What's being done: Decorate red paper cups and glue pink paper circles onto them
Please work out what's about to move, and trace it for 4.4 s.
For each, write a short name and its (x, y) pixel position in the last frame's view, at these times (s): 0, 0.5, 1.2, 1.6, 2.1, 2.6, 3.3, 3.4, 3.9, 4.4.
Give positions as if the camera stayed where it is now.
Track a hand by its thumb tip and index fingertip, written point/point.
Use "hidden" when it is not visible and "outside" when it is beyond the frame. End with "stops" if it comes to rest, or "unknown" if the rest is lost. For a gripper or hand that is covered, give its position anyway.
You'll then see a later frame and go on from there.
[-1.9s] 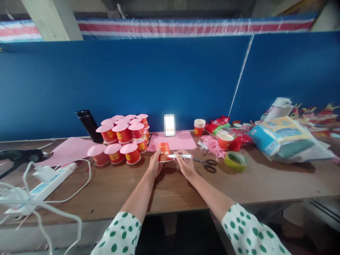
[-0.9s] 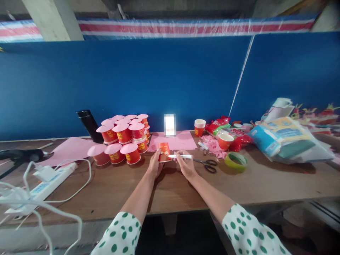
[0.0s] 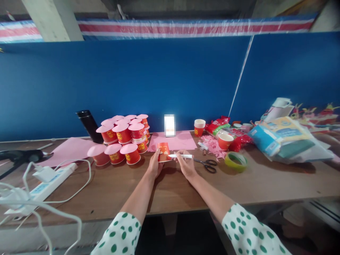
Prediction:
right hand: (177, 153)/(176, 156) (177, 155)/(176, 158) (176, 154)/(176, 158) (175, 154)/(175, 159) (175, 155)/(175, 159) (181, 150)/(179, 152) (174, 157)/(169, 153) (175, 157)/(171, 152) (174, 157)/(171, 149) (177, 156)/(174, 151)

